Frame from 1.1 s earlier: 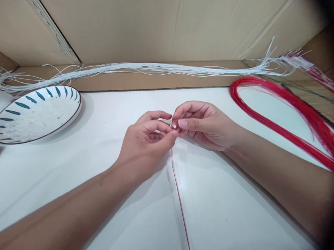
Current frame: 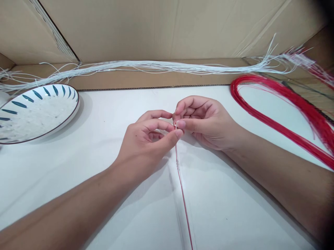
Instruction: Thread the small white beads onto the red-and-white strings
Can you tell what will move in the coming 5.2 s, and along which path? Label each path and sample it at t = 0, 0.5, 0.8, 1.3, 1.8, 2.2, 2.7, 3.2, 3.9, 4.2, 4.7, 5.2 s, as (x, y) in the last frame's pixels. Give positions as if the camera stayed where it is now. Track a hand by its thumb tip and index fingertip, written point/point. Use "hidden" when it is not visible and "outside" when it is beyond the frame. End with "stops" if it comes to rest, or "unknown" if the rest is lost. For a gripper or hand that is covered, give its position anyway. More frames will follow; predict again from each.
red-and-white string pair: (180, 179) (180, 179) (179, 179) (180, 180) (183, 179) (181, 178) (180, 177) (175, 176) (175, 178) (174, 177) (173, 179) (174, 179)
left hand: (183, 131)/(181, 137) (181, 131)/(182, 139) (181, 131)/(181, 140) (180, 133)/(179, 144) (186, 127)/(183, 137) (177, 143)/(176, 150) (178, 127)/(180, 135) (169, 125)/(167, 133) (168, 125)/(167, 133) (168, 125)/(166, 135) (173, 130)/(173, 140) (177, 130)/(175, 140)
right hand: (176, 124)/(179, 115) (174, 127)/(177, 116) (175, 119)/(178, 121) (174, 121)/(178, 126) (174, 127)/(178, 127) (175, 119)/(180, 121) (172, 123)/(176, 126) (173, 133)/(175, 133) (171, 132)/(166, 133) (170, 130)/(167, 135) (176, 114)/(180, 114) (176, 116)/(174, 115)

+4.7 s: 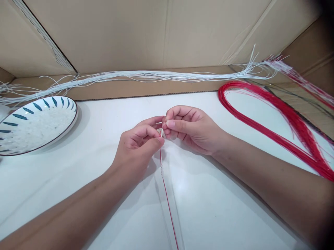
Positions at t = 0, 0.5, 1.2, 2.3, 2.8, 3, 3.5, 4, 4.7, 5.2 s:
small white bead: (165, 124) (165, 126) (164, 129) (164, 128) (163, 130) stops
right hand: (165, 123)/(169, 123) (165, 125)/(164, 124) (163, 129)/(161, 127) (164, 128)/(162, 128) (163, 130)/(162, 130) (162, 130)/(161, 130) (161, 133)/(161, 131) (162, 132)/(164, 126) stops

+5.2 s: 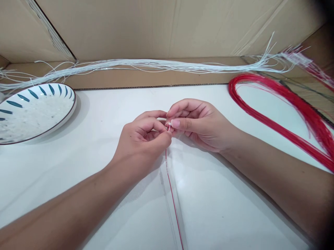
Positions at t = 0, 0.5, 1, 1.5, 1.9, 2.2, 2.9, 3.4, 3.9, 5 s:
left hand: (173, 132)/(173, 141) (173, 131)/(173, 140) (173, 131)/(173, 140) (175, 130)/(175, 138) (180, 126)/(173, 122) (180, 124)/(175, 131) (174, 124)/(173, 133) (161, 123)/(162, 129) (162, 125)/(163, 133) (172, 131)/(171, 140)
right hand: (171, 123)/(172, 117) (170, 123)/(173, 117) (169, 127)/(170, 119) (168, 123)/(172, 125) (172, 118)/(175, 124) (174, 120)/(175, 126) (171, 113)/(171, 121) (173, 128)/(169, 126) (169, 127)/(170, 129) (169, 123)/(170, 122)

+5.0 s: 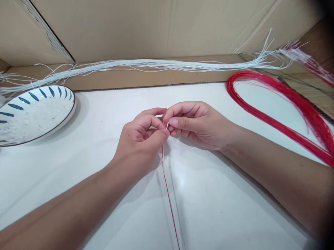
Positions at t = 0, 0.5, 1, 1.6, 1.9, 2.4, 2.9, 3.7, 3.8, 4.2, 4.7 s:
red-and-white string pair: (165, 179) (165, 179) (165, 180) (167, 179) (167, 178) (164, 173) (166, 180) (166, 179) (166, 177) (163, 174) (169, 172)
left hand: (170, 129)/(169, 138) (171, 129)/(168, 138) (171, 129)/(167, 139) (172, 128)/(168, 137) (173, 128)/(171, 138) (171, 130)/(168, 139) (169, 128)/(169, 135) (169, 124)/(170, 128) (168, 123)/(171, 128) (168, 124)/(168, 131) (169, 121)/(168, 128)
right hand: (167, 122)/(168, 121) (166, 122)/(167, 122) (166, 122)/(166, 122) (166, 122)/(166, 122) (167, 122)/(167, 121) (167, 123)/(169, 120) (167, 123)/(171, 118) (166, 118)/(165, 115) (165, 120)/(165, 119) (162, 126)/(164, 126) (161, 119)/(165, 122)

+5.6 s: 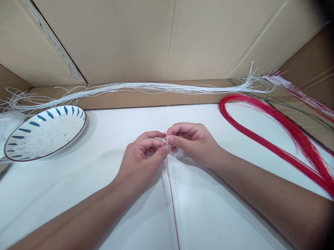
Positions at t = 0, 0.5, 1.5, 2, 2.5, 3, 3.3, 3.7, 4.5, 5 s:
red-and-white string pair: (171, 187) (171, 188) (171, 193) (177, 193) (174, 194) (174, 193) (178, 192) (178, 194) (175, 193) (174, 193)
left hand: (170, 144)/(174, 151) (171, 144)/(173, 153) (171, 146)/(172, 158) (170, 157)/(177, 149) (169, 143)/(171, 150) (169, 141)/(171, 150) (171, 141)/(176, 150) (174, 147)/(179, 158) (171, 147)/(173, 155) (171, 144)/(173, 150)
right hand: (163, 144)/(169, 144) (165, 143)/(168, 142) (165, 145)/(169, 146) (172, 133)/(175, 139) (165, 140)/(168, 142) (166, 140)/(168, 142) (166, 140)/(163, 136) (171, 146)/(171, 144) (167, 142)/(171, 146) (167, 140)/(170, 143)

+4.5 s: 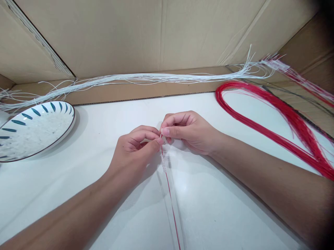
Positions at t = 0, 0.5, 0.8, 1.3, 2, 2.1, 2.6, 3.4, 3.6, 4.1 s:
red-and-white string pair: (169, 185) (168, 184) (164, 182) (164, 182) (162, 186) stops
left hand: (164, 139)/(166, 147) (165, 135)/(166, 141) (155, 131)/(156, 139) (154, 132)/(155, 140) (165, 140)/(162, 149) (165, 140)/(162, 149) (163, 139)/(162, 149) (163, 140)/(162, 150) (163, 140)/(161, 151) (165, 139)/(163, 150)
right hand: (159, 133)/(164, 137) (159, 131)/(163, 134) (162, 125)/(160, 127) (163, 136)/(159, 138) (161, 133)/(164, 132) (162, 133)/(163, 129) (159, 132)/(159, 131) (159, 134)/(159, 131) (160, 136)/(159, 132) (159, 137)/(159, 133)

